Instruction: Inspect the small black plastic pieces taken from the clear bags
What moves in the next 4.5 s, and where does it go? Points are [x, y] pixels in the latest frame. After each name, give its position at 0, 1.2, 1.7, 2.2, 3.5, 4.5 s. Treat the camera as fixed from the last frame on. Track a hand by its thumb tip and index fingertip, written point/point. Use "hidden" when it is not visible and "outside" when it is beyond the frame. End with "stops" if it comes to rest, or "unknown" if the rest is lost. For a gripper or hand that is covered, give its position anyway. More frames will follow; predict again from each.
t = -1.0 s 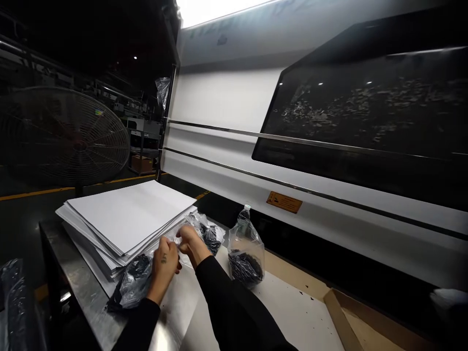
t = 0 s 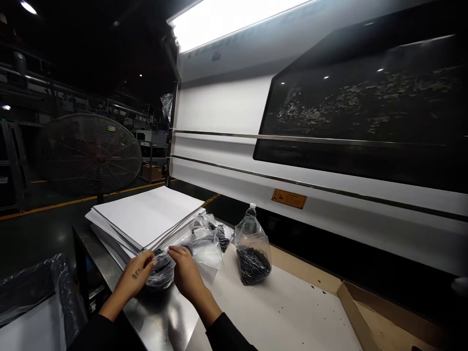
long clear bag of black plastic pieces: [162, 270] [155, 272] [150, 276] [155, 271] [176, 278] [176, 278]
left hand: [157, 260]/[153, 264] [146, 246]/[147, 249] [140, 249]/[141, 253] [147, 238]/[148, 239] outside outside
right hand: [180, 267]/[167, 253] [147, 269]/[149, 261] [144, 268]/[147, 262] [155, 247]/[159, 249] outside [301, 350]/[289, 342]

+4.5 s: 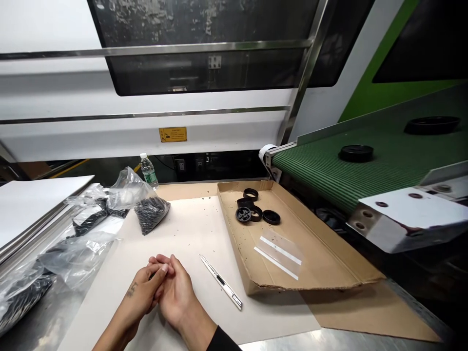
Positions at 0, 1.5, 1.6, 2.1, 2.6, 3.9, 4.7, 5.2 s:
handful of small black plastic pieces: [153, 277] hidden hidden [137, 303] hidden hidden [127, 315] [134, 309]
left hand: [168, 261]/[172, 271] [130, 263]/[135, 268] [145, 270]/[146, 286] [149, 274]/[158, 284] [165, 263]/[170, 274] [150, 272]/[163, 279] [138, 298]/[145, 288] [154, 265]/[159, 282]
right hand: [174, 254]/[162, 257] [154, 259]/[154, 255] [156, 261]/[154, 258] [166, 257]/[157, 259] [172, 256]/[159, 256] [167, 257]/[159, 258] stops

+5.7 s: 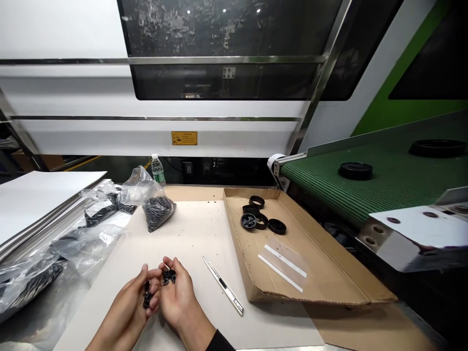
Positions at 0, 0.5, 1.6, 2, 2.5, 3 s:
long clear bag of black plastic pieces: [33, 281] [33, 281] [33, 281] outside outside outside
handful of small black plastic pieces: [147, 293] [135, 319] hidden hidden hidden hidden
left hand: [153, 266]/[162, 273] [140, 285]/[155, 294] [100, 273]/[103, 281] [81, 250]/[83, 257] [78, 227]/[84, 229] [17, 206]/[30, 212]

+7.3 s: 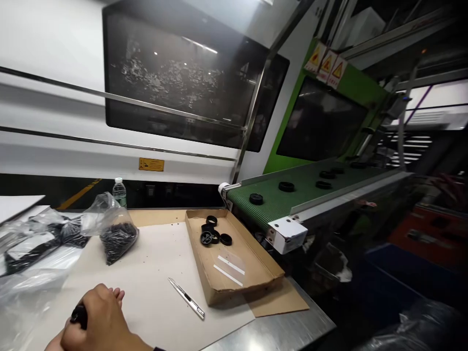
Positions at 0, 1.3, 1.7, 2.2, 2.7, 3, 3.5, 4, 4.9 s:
handful of small black plastic pieces: [79, 315] [119, 317] [134, 305] [131, 304] [130, 307] [134, 305] [126, 318] [136, 308] [98, 348]
left hand: [95, 310]/[96, 290] [134, 285]/[131, 301] [151, 276]/[147, 288] [142, 275]/[140, 295] [143, 281]/[142, 292] [146, 279]/[143, 289] [139, 286]/[140, 296] [149, 278]/[148, 287] [116, 307]/[120, 313]
right hand: [73, 332]/[79, 314] [149, 278]/[140, 279] [148, 282]/[139, 283] [144, 283]/[137, 284] [143, 284]/[140, 287] [145, 284]/[142, 286] [149, 279]/[139, 281] [148, 282]/[140, 282] [150, 281]/[143, 282]

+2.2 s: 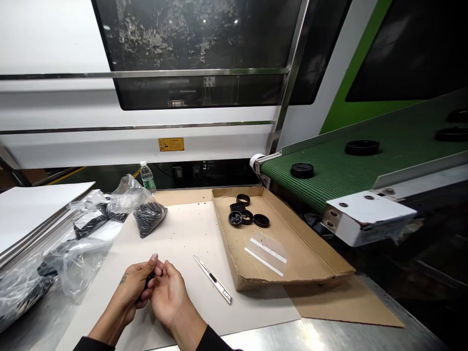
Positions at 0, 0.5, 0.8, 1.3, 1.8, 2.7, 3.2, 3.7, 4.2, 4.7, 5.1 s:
handful of small black plastic pieces: [149, 280] [146, 283] [150, 281] [143, 294] [152, 285] [117, 316] [106, 327] [130, 305] [154, 291] [138, 314] outside
left hand: [158, 254]/[159, 272] [158, 260]/[159, 270] [161, 259]/[161, 268] [153, 265]/[159, 274] [164, 258]/[167, 266] [133, 281]/[138, 287] [119, 294]/[130, 290] [147, 271]/[153, 276] [166, 258]/[170, 270] [152, 277]/[154, 300] [119, 311]/[132, 314]

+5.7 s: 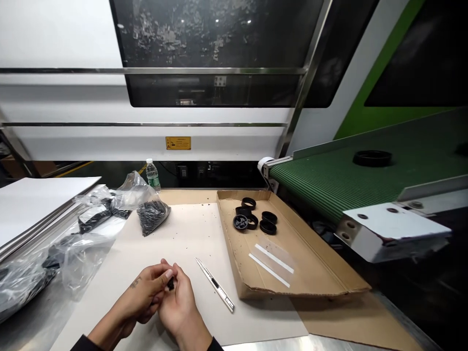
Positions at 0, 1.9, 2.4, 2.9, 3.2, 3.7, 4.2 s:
handful of small black plastic pieces: hidden hidden hidden [123, 343] [124, 346] [126, 315] [138, 288]
small bunch of black plastic pieces: [171, 283] [158, 283] stops
right hand: [174, 264]/[165, 262] [158, 271]/[155, 261] [157, 275]/[154, 261] [166, 263]/[157, 261] [163, 267]/[157, 262] stops

